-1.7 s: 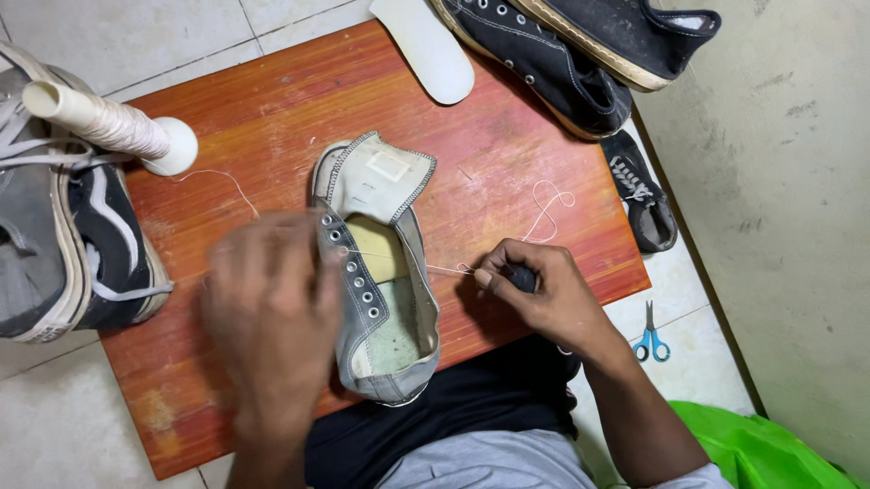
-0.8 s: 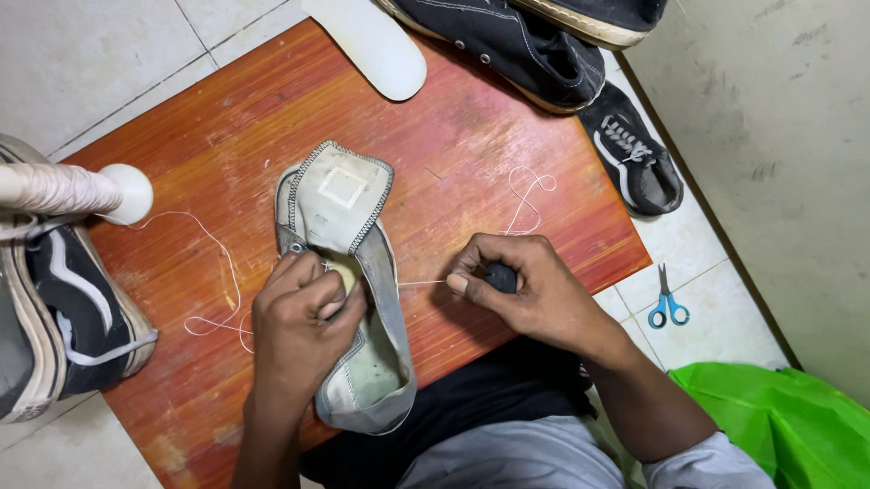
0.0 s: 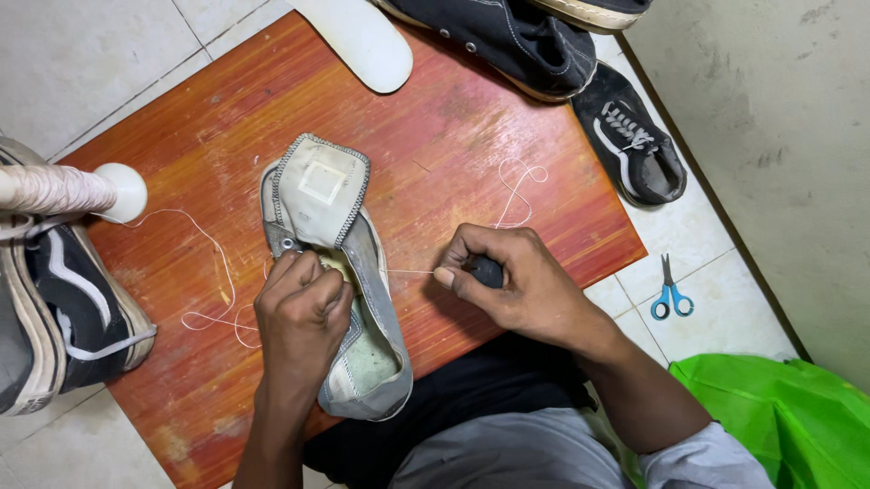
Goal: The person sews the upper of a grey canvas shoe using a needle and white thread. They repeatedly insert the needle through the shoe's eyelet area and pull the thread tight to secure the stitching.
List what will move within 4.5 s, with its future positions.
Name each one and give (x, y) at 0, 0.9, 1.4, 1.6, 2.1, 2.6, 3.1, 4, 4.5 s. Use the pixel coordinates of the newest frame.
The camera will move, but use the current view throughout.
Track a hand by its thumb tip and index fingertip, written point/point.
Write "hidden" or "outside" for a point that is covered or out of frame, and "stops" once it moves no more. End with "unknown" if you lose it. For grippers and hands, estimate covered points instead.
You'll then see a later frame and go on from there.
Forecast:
grey canvas shoe: (340, 283) (341, 285) (341, 284) (341, 284) (343, 282) (358, 285) (360, 283) (340, 291) (337, 295)
black-handled stitching awl: (485, 272) (437, 277) (438, 277) (438, 276) (429, 272) (436, 258) (442, 244) stops
white thread: (404, 272) (395, 266) (395, 266) (395, 266) (395, 266) (395, 266) (395, 266) (237, 323) (230, 328)
left hand: (338, 273)/(319, 316) (357, 282)/(356, 263) (364, 282)/(359, 264) (363, 281)/(359, 267) (368, 281)/(363, 270) (379, 282)/(372, 277) (377, 281)/(361, 271) (337, 273)/(332, 263) (316, 268)/(326, 256)
right hand: (437, 278)/(448, 280) (417, 280)/(408, 263) (417, 280)/(409, 264) (416, 281)/(408, 263) (405, 273)/(418, 273) (421, 275)/(401, 251) (418, 256)/(423, 252) (405, 260)/(433, 252) (410, 256)/(436, 249)

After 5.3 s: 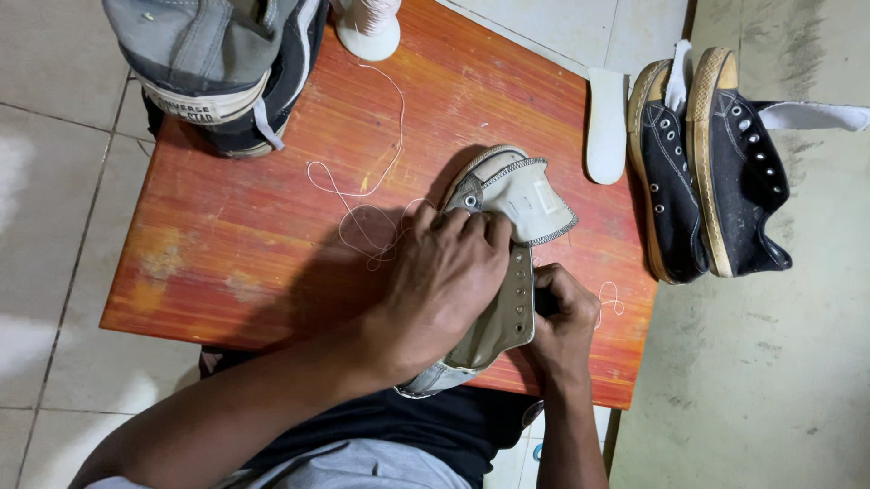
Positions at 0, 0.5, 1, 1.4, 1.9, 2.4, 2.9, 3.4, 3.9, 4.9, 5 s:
grey canvas shoe: (484, 274) (486, 274) (482, 274) (479, 274) (480, 274) (479, 279) (476, 281) (472, 280) (457, 279) stops
black-handled stitching awl: (545, 300) (544, 300) (547, 301) (546, 300) (543, 300) (542, 301) (543, 303) (569, 312) (583, 342) (599, 315) (600, 321)
white thread: (349, 213) (350, 212) (353, 215) (350, 213) (350, 212) (355, 218) (354, 214) (356, 215) (529, 296) (537, 293) (542, 292)
left hand: (479, 254)/(493, 235) (466, 265)/(477, 250) (469, 330)/(449, 329) (512, 282)/(511, 286) (499, 264)/(495, 259) (494, 285)/(517, 256) (485, 271)/(514, 234) (495, 274)/(503, 261) (483, 274)/(493, 278) stops
right hand: (511, 288)/(529, 300) (510, 289)/(530, 300) (527, 293)/(536, 305) (511, 290)/(534, 301) (513, 292)/(529, 298) (519, 289)/(525, 295) (521, 290)/(530, 290) (529, 295)/(555, 305) (541, 339)/(572, 336) (571, 299)/(556, 300) (580, 294)/(564, 294)

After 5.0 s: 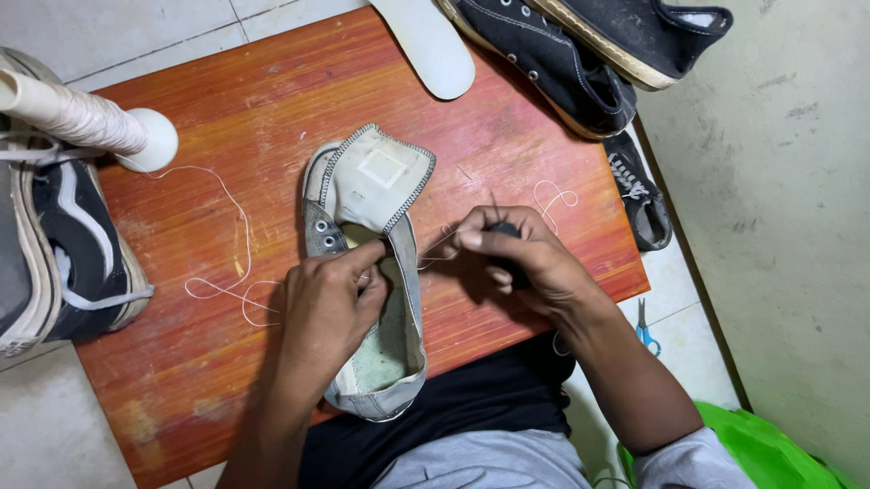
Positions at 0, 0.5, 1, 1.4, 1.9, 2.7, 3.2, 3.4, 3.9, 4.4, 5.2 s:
black-handled stitching awl: (504, 244) (503, 248) (463, 276) (554, 280) (589, 304) (540, 336) (587, 232) (564, 239) (506, 256) (524, 248) (524, 256)
white thread: (431, 254) (438, 258) (428, 263) (442, 269) (532, 292) (479, 346) (442, 260) (430, 263) (430, 263) (441, 260) (446, 252)
left hand: (370, 274)/(384, 268) (367, 276)/(388, 258) (365, 279)/(393, 260) (358, 268)/(366, 245) (499, 315)/(509, 303) (471, 348)/(464, 352) (400, 308)/(390, 305) (388, 280)/(370, 269) (383, 289)/(377, 292) (239, 278)/(229, 261) (395, 255)/(395, 249)
right hand: (463, 234)/(456, 240) (457, 253)/(464, 236) (431, 281)/(437, 274) (506, 297)/(513, 292) (562, 309)/(559, 319) (484, 355)/(483, 345) (562, 206)/(554, 173) (449, 266)/(441, 239) (460, 264)/(467, 265) (480, 248)/(484, 254) (480, 248)/(487, 260)

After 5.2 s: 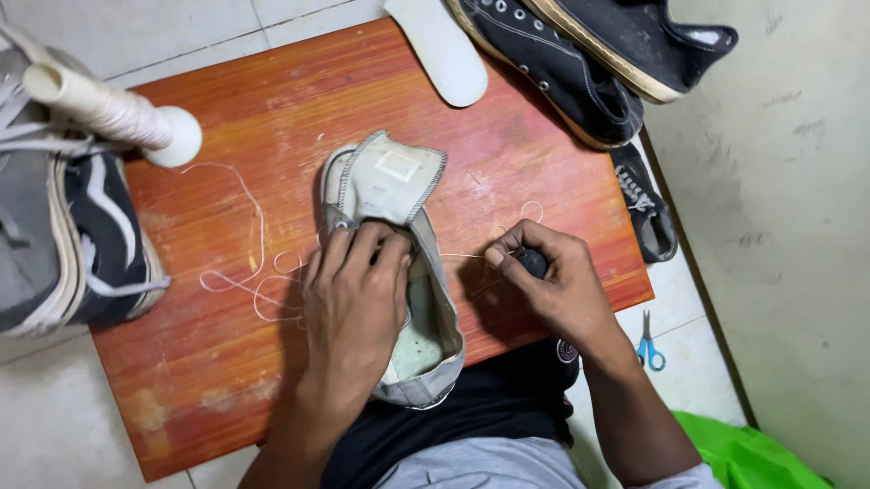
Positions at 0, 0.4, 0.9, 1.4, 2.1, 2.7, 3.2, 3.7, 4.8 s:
black-handled stitching awl: (531, 262) (532, 251) (521, 253) (521, 260) (488, 272) (484, 270) (481, 271) hidden (482, 254)
white thread: (455, 255) (457, 257) (451, 256) (453, 258) (445, 259) (445, 259) (445, 259) (445, 259) (246, 306)
left hand: (406, 256)/(406, 251) (400, 268)/(390, 274) (384, 260)/(367, 288) (380, 256)/(369, 285) (408, 261)/(408, 257) (408, 262)/(409, 259) (407, 271)/(404, 271) (418, 270)/(414, 257) (425, 329)/(424, 320)
right hand: (489, 253)/(495, 264) (488, 242)/(493, 254) (476, 247)/(480, 257) (481, 258)/(493, 269) (461, 275)/(462, 262) (456, 274)/(456, 260) (455, 270)/(454, 263) (451, 272)/(447, 260) (457, 254)/(467, 269)

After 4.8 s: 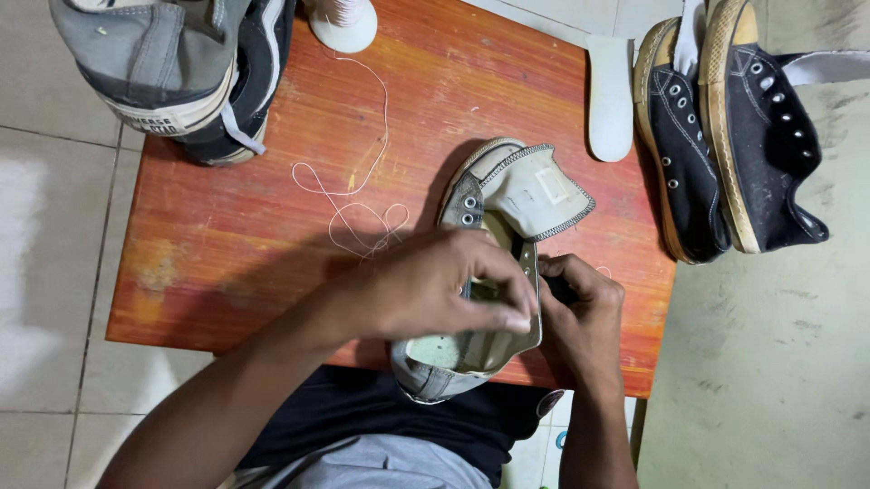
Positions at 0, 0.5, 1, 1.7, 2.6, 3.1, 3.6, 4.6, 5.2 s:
grey canvas shoe: (483, 270) (484, 270) (482, 270) (477, 277) (478, 278) (476, 282) (478, 279) (528, 286) (528, 286)
black-handled stitching awl: (559, 289) (560, 287) (558, 287) (618, 311) (587, 294) (591, 312) (595, 307) (670, 359) (701, 372)
white thread: (347, 217) (345, 216) (343, 215) (545, 277) (532, 277) (533, 293) (534, 286) (557, 306) (604, 375)
left hand: (526, 333)/(524, 324) (502, 255)/(500, 253) (501, 265)/(515, 230) (494, 262)/(499, 252) (488, 264)/(489, 259) (481, 267)/(495, 259) (487, 263)/(479, 267) (563, 299)/(538, 310) (575, 391)/(561, 390)
right hand: (532, 276)/(538, 294) (529, 272)/(530, 276) (530, 271)/(531, 272) (570, 307)/(598, 304) (541, 285)/(539, 290) (565, 298)/(554, 300) (551, 286)/(569, 274) (638, 340)/(630, 352) (704, 327)/(699, 337)

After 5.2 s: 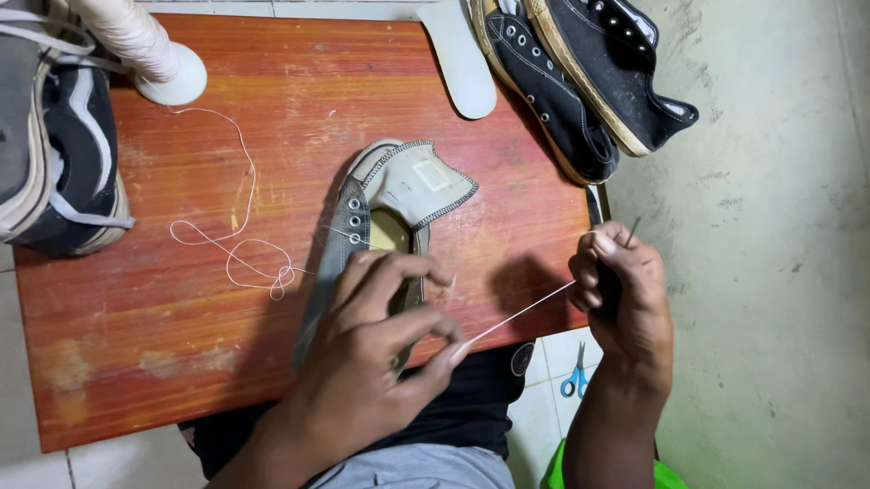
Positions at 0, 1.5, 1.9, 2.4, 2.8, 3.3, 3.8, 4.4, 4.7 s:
grey canvas shoe: (378, 265) (384, 271) (389, 269) (405, 264) (402, 264) (402, 258) (404, 253) (421, 254) (409, 257)
black-handled stitching awl: (609, 281) (507, 274) (512, 272) (519, 279) (519, 279) (522, 266) (512, 263) (546, 264) (485, 329)
white thread: (514, 316) (458, 262) (463, 262) (491, 245) (499, 245) (530, 222) (522, 207) (571, 217) (571, 217)
left hand: (463, 341)/(451, 345) (401, 257)/(397, 256) (381, 256)/(371, 266) (337, 219)/(314, 189) (415, 253)/(415, 250) (392, 253)/(389, 269) (401, 237)/(386, 269) (433, 247)/(420, 239) (457, 271)/(408, 279)
right hand: (597, 239)/(598, 249) (468, 276)/(471, 287) (468, 260)/(477, 270) (480, 264)/(490, 283) (482, 263)/(488, 279) (485, 251)/(490, 264) (474, 252)/(485, 267) (506, 242)/(513, 241) (441, 335)/(434, 299)

